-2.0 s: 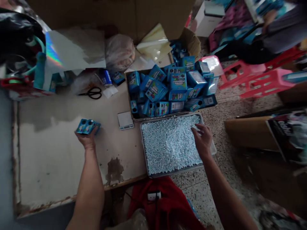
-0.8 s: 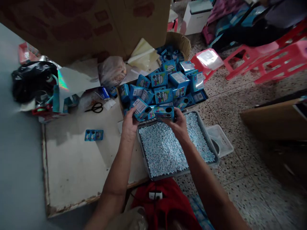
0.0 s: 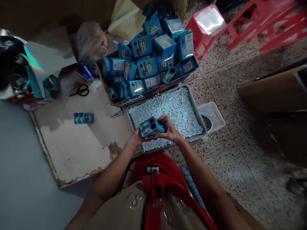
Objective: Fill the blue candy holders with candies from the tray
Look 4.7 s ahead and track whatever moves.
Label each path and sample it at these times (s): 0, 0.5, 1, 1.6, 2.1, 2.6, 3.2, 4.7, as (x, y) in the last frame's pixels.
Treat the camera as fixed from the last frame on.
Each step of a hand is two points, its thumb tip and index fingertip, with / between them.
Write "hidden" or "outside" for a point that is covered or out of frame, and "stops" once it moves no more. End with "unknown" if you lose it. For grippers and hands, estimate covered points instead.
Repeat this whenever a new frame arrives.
pair of blue candy holders: (151, 127) (147, 128) (131, 126) (133, 124) (147, 122) (161, 122) (152, 120) (150, 119)
left hand: (145, 121)/(149, 126) (153, 134)/(148, 126) (137, 128)/(131, 123) (139, 131)/(133, 123) (149, 131)/(148, 115) (163, 132)/(158, 118) (157, 125)/(151, 115) (152, 124)/(147, 114)
right hand: (154, 138)/(159, 122) (150, 137)/(152, 123) (155, 100)/(154, 96) (156, 100)/(156, 98) (157, 107)/(156, 107) (168, 101)/(163, 107) (172, 102)/(160, 105) (173, 116)/(174, 115)

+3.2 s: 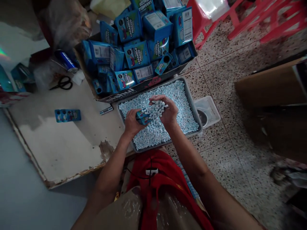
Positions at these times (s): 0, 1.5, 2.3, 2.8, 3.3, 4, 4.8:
pair of blue candy holders: (143, 118) (141, 116) (150, 119) (144, 114) (137, 117) (147, 117) (132, 121)
left hand: (149, 124)/(143, 112) (145, 122)/(138, 111) (150, 123)/(148, 110) (149, 121)/(143, 109) (137, 123)/(134, 112) (147, 121)/(145, 109) (139, 131)/(130, 115)
right hand: (164, 98)/(151, 101) (167, 113)/(168, 112) (168, 109)/(156, 112) (176, 107)/(174, 107) (162, 105)/(161, 107) (176, 107)/(165, 104) (147, 104)/(151, 101)

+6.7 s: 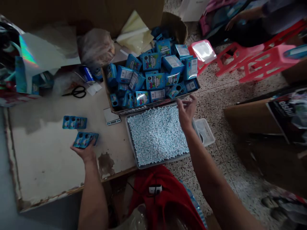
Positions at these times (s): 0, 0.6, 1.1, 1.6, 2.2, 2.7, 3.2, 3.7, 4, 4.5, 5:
pair of blue candy holders: (176, 91) (175, 97) (177, 109) (153, 113) (151, 134) (152, 140) (129, 140) (134, 128) (145, 122) (152, 125) (167, 131)
left hand: (96, 137)/(79, 142) (142, 104)/(132, 94) (160, 104)/(154, 99) (145, 106)/(153, 110) (153, 141)/(149, 120) (157, 153)/(148, 138) (136, 144)/(128, 136) (138, 136)/(135, 120) (147, 129)/(147, 113) (153, 128)/(154, 115) (170, 137)/(165, 119)
right hand: (178, 99)/(187, 95) (174, 102)/(179, 95) (172, 110)/(181, 110) (146, 120)/(153, 109) (153, 147)/(151, 131) (151, 154)/(148, 141) (148, 118)/(146, 117) (148, 120)/(149, 115) (155, 112)/(154, 111) (157, 114)/(155, 115) (174, 118)/(164, 118)

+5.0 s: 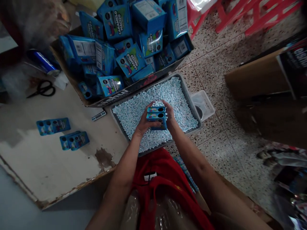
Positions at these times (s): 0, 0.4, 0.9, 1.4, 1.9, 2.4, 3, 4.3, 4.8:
pair of blue candy holders: (157, 118) (144, 115) (146, 117) (142, 113) (135, 118) (147, 105) (144, 116) (137, 117) (142, 119)
left hand: (161, 124)/(154, 104) (150, 125)/(140, 111) (151, 124)/(143, 109) (150, 120)/(141, 107) (145, 119)/(128, 113) (157, 111)/(141, 102) (152, 121)/(143, 108) (141, 123)/(132, 112) (148, 124)/(141, 112)
right hand: (164, 100)/(153, 102) (171, 97)/(158, 98) (173, 95)/(152, 97) (165, 101)/(152, 110) (171, 128)/(170, 122) (171, 108)/(165, 108) (174, 99)/(160, 101) (160, 104)/(154, 106) (167, 110)/(152, 113)

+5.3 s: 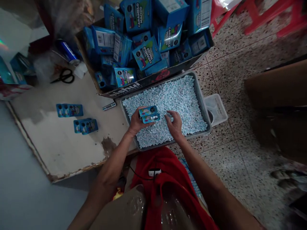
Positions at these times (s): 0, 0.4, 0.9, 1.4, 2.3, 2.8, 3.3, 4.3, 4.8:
pair of blue candy holders: (149, 114) (138, 118) (144, 117) (149, 115) (139, 112) (103, 111) (94, 103) (77, 89) (77, 89)
pair of blue candy holders: hidden hidden hidden hidden hidden hidden hidden (133, 97) (147, 110)
left hand: (154, 125)/(146, 109) (144, 128)/(135, 113) (148, 124)/(142, 112) (151, 122)/(144, 108) (142, 121)/(131, 108) (107, 114)/(94, 112) unknown
right hand: (166, 115)/(166, 112) (155, 105)/(158, 105) (152, 103)/(150, 111) (170, 109)/(165, 111) (140, 116)/(138, 105) (131, 116)/(129, 109) (136, 80)/(137, 77) (146, 97)/(154, 90) (160, 105)/(156, 109)

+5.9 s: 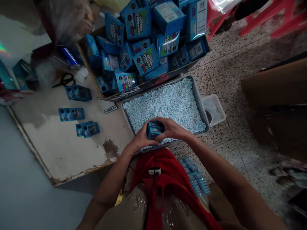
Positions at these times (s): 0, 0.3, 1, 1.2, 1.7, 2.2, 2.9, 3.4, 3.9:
pair of blue candy holders: (155, 130) (139, 125) (155, 114) (158, 114) (150, 111) (151, 111) (148, 111) (147, 113) (150, 111)
left hand: (160, 145)/(154, 123) (144, 133)/(138, 120) (158, 123)/(155, 107) (160, 126)/(155, 107) (157, 121)/(150, 106) (156, 119)/(148, 104) (154, 118)/(146, 104) (155, 119)/(142, 109) (156, 120)/(146, 106)
right hand: (154, 141)/(149, 123) (153, 107)/(151, 105) (161, 97)/(158, 101) (170, 94)/(162, 100) (184, 94)/(166, 93) (180, 94)/(168, 97) (171, 108)/(155, 107) (175, 120)/(177, 114) unknown

